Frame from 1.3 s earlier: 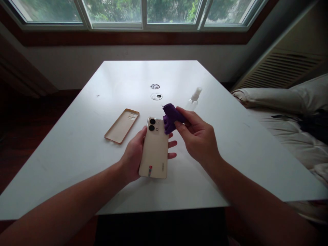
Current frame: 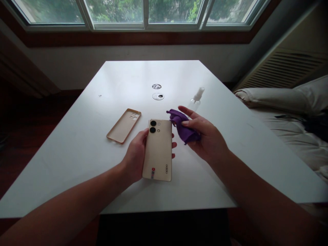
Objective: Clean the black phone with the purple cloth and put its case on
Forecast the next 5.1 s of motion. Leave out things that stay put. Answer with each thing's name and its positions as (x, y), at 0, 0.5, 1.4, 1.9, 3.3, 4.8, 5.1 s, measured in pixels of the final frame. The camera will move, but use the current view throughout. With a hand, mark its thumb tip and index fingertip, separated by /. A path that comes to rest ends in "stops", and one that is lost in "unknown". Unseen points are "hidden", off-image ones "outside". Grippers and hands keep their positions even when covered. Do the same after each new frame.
gold-backed phone with black screen: (158, 150) (158, 150) (160, 153) (162, 156) (161, 158) stops
purple cloth: (183, 126) (174, 131) (165, 128) (171, 135) (175, 139) stops
left hand: (153, 128)/(169, 129) (153, 128)/(169, 133) (157, 130)/(170, 134) (160, 133)/(172, 137) (162, 135)/(173, 143) stops
right hand: (182, 122)/(179, 108) (172, 123)/(173, 125) (171, 134)/(163, 129) (166, 135)/(163, 124) (165, 140)/(161, 131) (164, 138)/(159, 130) (167, 133)/(160, 130)

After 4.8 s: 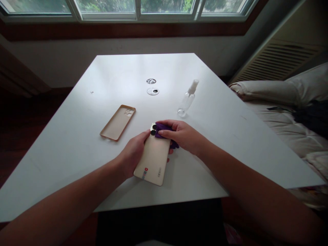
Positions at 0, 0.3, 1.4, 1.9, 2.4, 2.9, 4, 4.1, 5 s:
left hand: (155, 131)/(168, 139) (155, 131)/(169, 139) (151, 126)/(169, 143) (150, 126)/(170, 143) (149, 126)/(169, 143) (151, 126)/(170, 143) (149, 125)/(167, 141) stops
right hand: (158, 133)/(153, 126) (161, 128)/(154, 125) (156, 129)/(159, 132) (158, 130)/(159, 134) (156, 138)/(157, 131) (159, 125)/(159, 132) (158, 132)/(155, 129) (157, 136)/(155, 129) (158, 130)/(156, 129)

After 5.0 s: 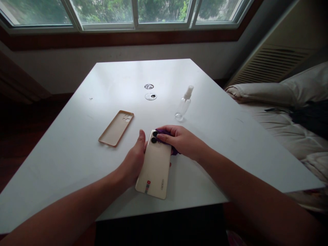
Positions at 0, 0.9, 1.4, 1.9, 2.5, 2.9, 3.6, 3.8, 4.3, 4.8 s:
gold-backed phone with black screen: (155, 163) (157, 163) (157, 165) (157, 164) (155, 162) (155, 164) (153, 158) (153, 153) (147, 144) (150, 147)
purple cloth: (167, 137) (163, 138) (167, 138) (164, 137) (165, 138) (165, 138) (163, 132) (154, 130) (146, 151) (156, 134)
left hand: (145, 131)/(168, 147) (146, 132)/(165, 146) (147, 132)/(168, 149) (148, 132)/(167, 148) (145, 131)/(169, 147) (146, 131)/(168, 145) (140, 128)/(162, 138) (138, 126)/(160, 131) (130, 124)/(154, 127) (136, 124)/(157, 128)
right hand: (155, 135)/(153, 134) (152, 142)/(155, 136) (155, 133)/(157, 138) (152, 140)/(154, 137) (154, 138)/(152, 133) (156, 142)/(152, 132) (154, 136)/(156, 124) (150, 144)/(148, 124) (148, 186)/(136, 174) (155, 135)/(158, 113)

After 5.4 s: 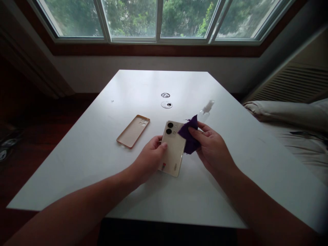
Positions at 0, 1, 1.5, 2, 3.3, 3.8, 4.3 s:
gold-backed phone with black screen: (173, 148) (131, 117) (131, 129) (135, 129) (174, 140) (176, 131) (172, 127)
tan phone case: (134, 131) (134, 131) (134, 131) (136, 131) (176, 141) (177, 133) (172, 129)
left hand: (169, 142)/(171, 140) (139, 115)/(141, 119) (140, 124)/(134, 121) (141, 123)/(134, 114) (168, 133)/(165, 144) (172, 136)/(172, 137) (169, 136)/(167, 133)
right hand: (188, 128)/(190, 121) (192, 128)/(190, 125) (190, 128)/(189, 126) (190, 128)/(189, 125) (192, 125)/(187, 123) (184, 129)/(177, 132) (173, 143)/(172, 138)

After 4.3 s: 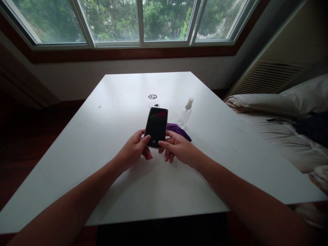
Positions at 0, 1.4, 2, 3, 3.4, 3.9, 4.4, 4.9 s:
gold-backed phone with black screen: (156, 128) (147, 140) (149, 130) (145, 122) stops
tan phone case: (156, 129) (147, 141) (149, 132) (144, 124) stops
left hand: (154, 136)/(153, 133) (147, 133)/(146, 125) (151, 148)/(142, 125) (153, 150)/(150, 132) (156, 158)/(154, 140) (152, 157)/(152, 139) (155, 159)/(155, 142) (155, 159)/(155, 142)
right hand: (158, 142)/(158, 137) (155, 148)/(157, 130) (155, 145)/(156, 130) (152, 143)/(147, 133) (157, 158)/(155, 141) (156, 158)/(153, 141) stops

